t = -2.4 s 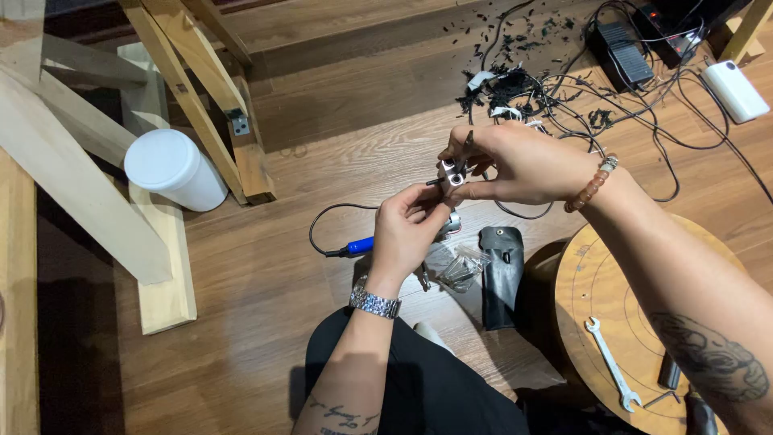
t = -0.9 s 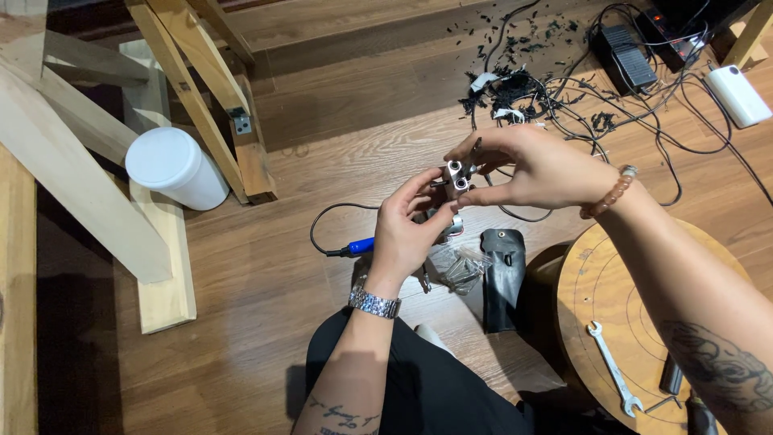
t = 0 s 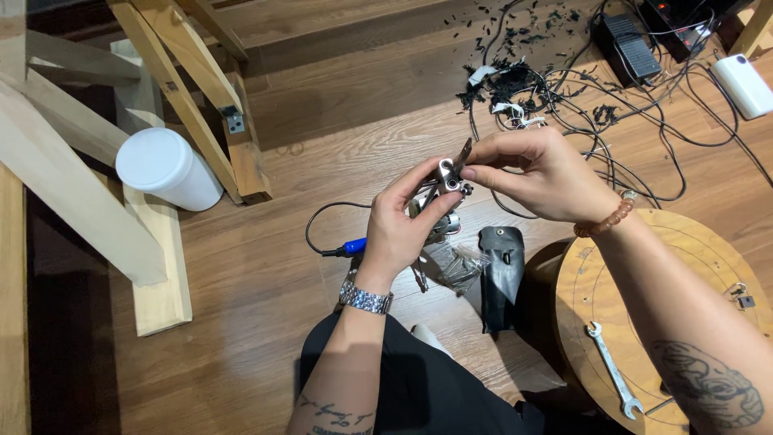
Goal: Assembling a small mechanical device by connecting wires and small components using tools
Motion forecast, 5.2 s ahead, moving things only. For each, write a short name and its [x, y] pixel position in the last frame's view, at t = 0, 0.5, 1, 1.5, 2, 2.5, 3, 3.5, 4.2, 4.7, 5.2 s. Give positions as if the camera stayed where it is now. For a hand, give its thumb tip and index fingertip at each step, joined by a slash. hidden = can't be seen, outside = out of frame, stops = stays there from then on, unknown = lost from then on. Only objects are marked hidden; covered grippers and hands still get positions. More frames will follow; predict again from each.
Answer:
tufting gun with blue handle: [434, 217] [444, 215] [448, 212] [451, 213] [452, 214] [456, 212] [454, 215] [449, 219] stops
right hand: [470, 173]/[457, 160] [471, 167]/[456, 159] [466, 164]/[461, 156] [463, 165]/[458, 159] [471, 169]/[461, 160] [465, 176]/[460, 159] [466, 198]/[464, 155] [451, 195]/[449, 159] [453, 200]/[468, 173] stops

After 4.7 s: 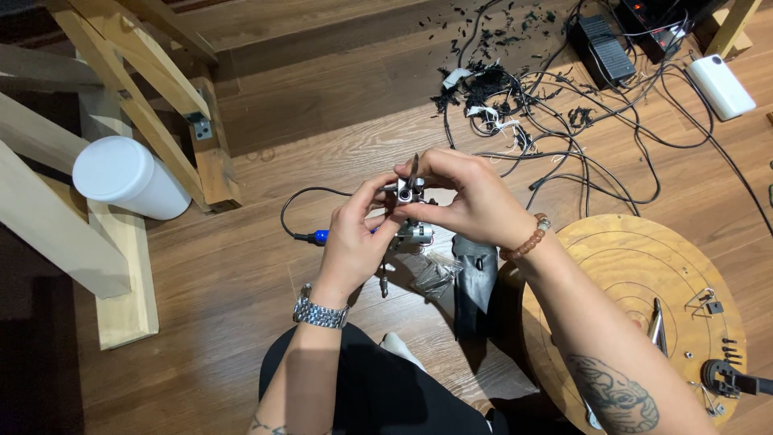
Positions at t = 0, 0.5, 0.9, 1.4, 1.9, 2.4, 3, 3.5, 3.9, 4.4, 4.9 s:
tufting gun with blue handle: [403, 228] [405, 229] [404, 231] [398, 231] [394, 233] [391, 230] [392, 251] [400, 249] stops
metal block with long needle: [407, 186] [409, 186] [408, 188] [405, 188] [403, 190] [411, 196] [419, 191] [421, 191] [420, 192] [420, 195] [415, 192]
left hand: [403, 212]/[398, 174] [404, 210]/[398, 173] [407, 211]/[396, 176] [404, 211]/[397, 179] [398, 222]/[397, 190] [409, 227]/[399, 200] [414, 218]/[400, 197] [407, 213]/[409, 194] [402, 203]/[410, 196] [410, 214]/[413, 199] [395, 206]/[409, 195]
right hand: [406, 212]/[418, 187] [402, 213]/[414, 184] [398, 216]/[410, 187] [400, 216]/[414, 186] [399, 216]/[400, 184] [409, 224]/[395, 183] [429, 211]/[440, 180] [430, 211]/[434, 205] [426, 212]/[434, 214] [432, 214]/[439, 214] [426, 209]/[433, 212]

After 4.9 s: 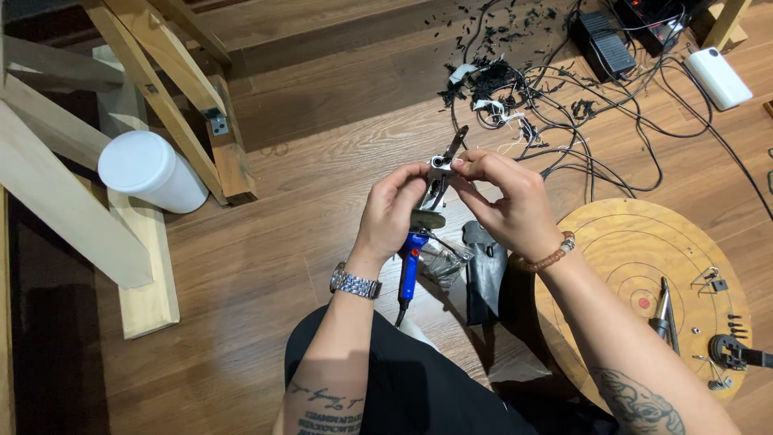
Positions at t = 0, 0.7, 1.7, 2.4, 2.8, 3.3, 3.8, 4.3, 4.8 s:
tufting gun with blue handle: [425, 219] [424, 216] [424, 212] [422, 212] [422, 209] stops
metal block with long needle: [443, 162] [445, 160] [444, 159] [445, 159] [444, 154] [444, 158] [518, 136] [514, 151] [503, 160]
left hand: [421, 180]/[433, 170] [439, 157]/[441, 167] [433, 154]/[436, 168] [437, 155]/[437, 168] [434, 155]/[430, 153] [428, 154]/[432, 152] [417, 156]/[425, 153] [442, 196]/[437, 148] [446, 193]/[438, 154]
right hand: [453, 179]/[461, 180] [451, 177]/[458, 176] [455, 174]/[459, 169] [456, 174]/[458, 166] [453, 169]/[455, 162] [455, 176]/[458, 164] [518, 156]/[539, 141] [514, 168]/[534, 151] [507, 177]/[527, 156]

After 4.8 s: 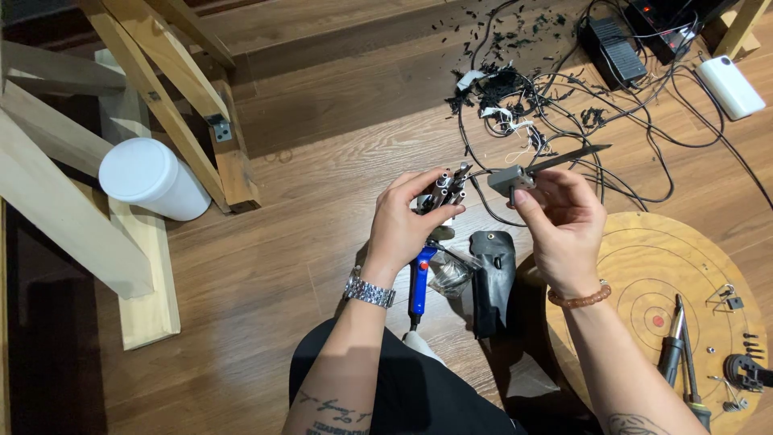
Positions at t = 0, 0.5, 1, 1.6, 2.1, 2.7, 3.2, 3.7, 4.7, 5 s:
tufting gun with blue handle: [435, 222] [436, 222] [434, 220] [432, 223] [432, 226] [436, 235] stops
metal block with long needle: [517, 178] [508, 181] [500, 181] [493, 190] [461, 186] stops
left hand: [458, 211]/[450, 171] [461, 213]/[449, 167] [453, 214]/[451, 169] [453, 218]/[452, 167] [452, 222]/[452, 170] [445, 196]/[445, 185] [445, 197]/[447, 183] [438, 196]/[446, 186] [456, 189]/[447, 188] [457, 185]/[448, 185]
right hand: [521, 195]/[542, 174] [509, 199]/[529, 176] [502, 197]/[522, 171] [490, 205]/[508, 180] [468, 203]/[477, 176] [469, 202]/[474, 183] [466, 204]/[472, 184] [466, 206]/[470, 191] [469, 206]/[473, 194] [472, 207]/[477, 198]

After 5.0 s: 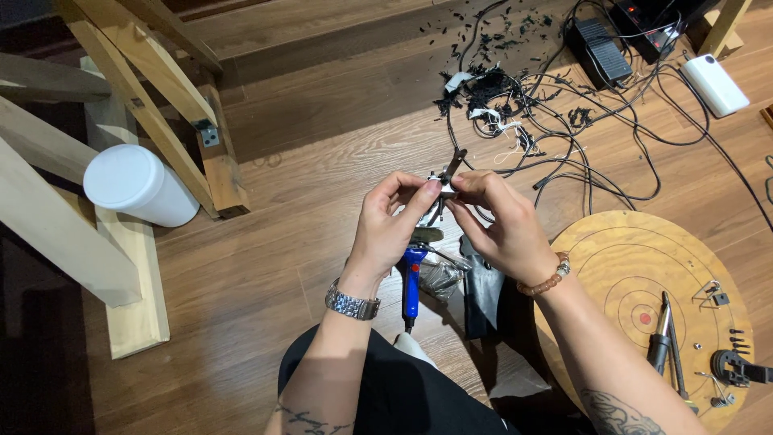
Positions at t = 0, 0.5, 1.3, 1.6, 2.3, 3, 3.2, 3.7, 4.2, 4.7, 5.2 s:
right hand: [454, 205]/[458, 196] [456, 203]/[462, 192] [457, 202]/[460, 188] [456, 199]/[459, 188] [454, 198]/[460, 187] [455, 200]/[462, 192] [452, 199]/[459, 190] [453, 198]/[457, 189] [452, 205]/[458, 190] [454, 203]/[459, 187] [451, 204]/[455, 178]

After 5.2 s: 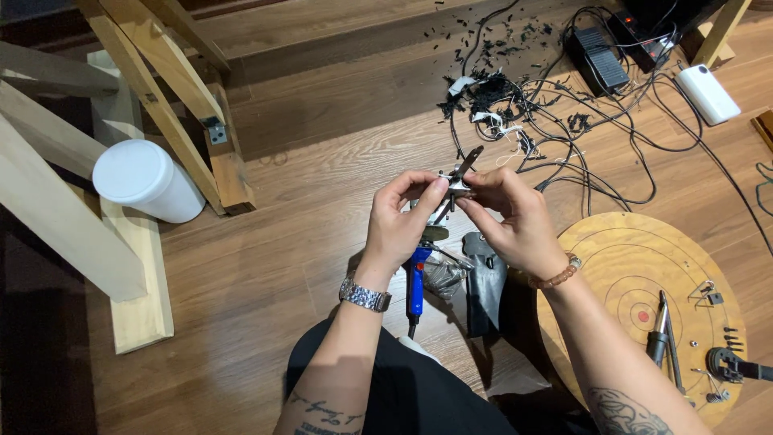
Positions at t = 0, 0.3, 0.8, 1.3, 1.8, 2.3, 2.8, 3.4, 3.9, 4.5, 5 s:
tufting gun with blue handle: [429, 232] [430, 236] [438, 268] [472, 325] [484, 362] [492, 363] [488, 349] [489, 350] [500, 354] stops
metal block with long needle: [455, 182] [455, 188] [461, 221] [486, 282] [529, 349] [541, 362] [536, 360] [536, 360] [574, 357] [549, 367] [541, 368]
left hand: [446, 182]/[442, 179] [445, 190]/[438, 190] [452, 225]/[445, 226] [483, 296]/[470, 295] [538, 383]/[518, 371] [499, 384]/[516, 333] [506, 371]/[511, 335] [505, 370]/[515, 338] [512, 384]/[521, 336] [518, 385]/[535, 344] [520, 384]/[536, 345]
right hand: [463, 203]/[468, 178] [462, 208]/[465, 181] [475, 236]/[471, 213] [497, 307]/[495, 266] [518, 370]/[539, 351] [534, 395]/[544, 343] [531, 385]/[544, 344] [532, 387]/[543, 343] [561, 388]/[589, 336] [533, 394]/[562, 342] [527, 390]/[554, 347]

